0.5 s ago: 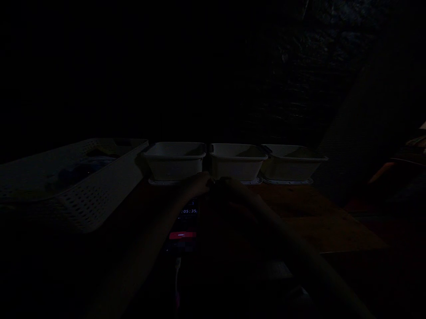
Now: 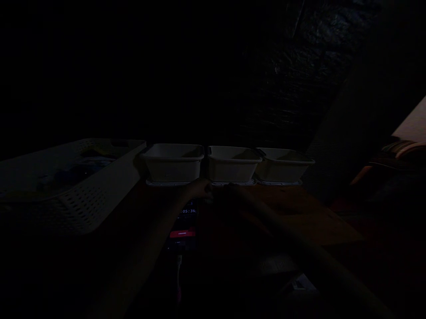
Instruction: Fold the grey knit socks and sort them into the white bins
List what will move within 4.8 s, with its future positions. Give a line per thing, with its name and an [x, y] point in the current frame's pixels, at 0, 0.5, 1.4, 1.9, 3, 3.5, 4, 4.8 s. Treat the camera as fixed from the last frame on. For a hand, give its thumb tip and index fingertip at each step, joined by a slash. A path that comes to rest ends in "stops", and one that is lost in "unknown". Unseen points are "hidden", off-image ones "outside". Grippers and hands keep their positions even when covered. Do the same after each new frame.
grey knit socks: [214, 197] [221, 196] [224, 196] [220, 199] [223, 197] stops
right hand: [229, 194]/[225, 193] [232, 194]/[229, 190] [233, 202]/[232, 189] [218, 207]/[219, 191] [237, 199]/[239, 186] stops

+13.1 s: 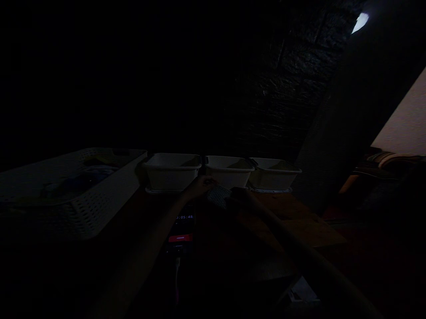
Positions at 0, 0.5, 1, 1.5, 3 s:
right hand: [228, 201]/[231, 199] [221, 194]/[226, 197] [224, 193]/[230, 198] [223, 188]/[227, 193] [227, 194]/[227, 189]

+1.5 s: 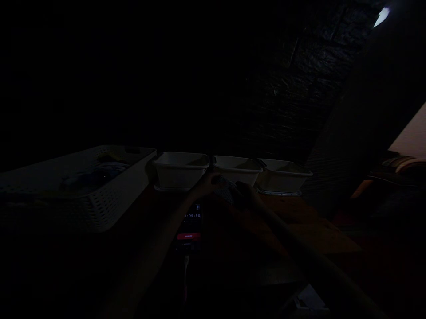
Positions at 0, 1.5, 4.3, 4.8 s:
left hand: [225, 183]/[225, 177] [225, 178]/[224, 177] [169, 172]/[169, 168] [168, 172]/[168, 168]

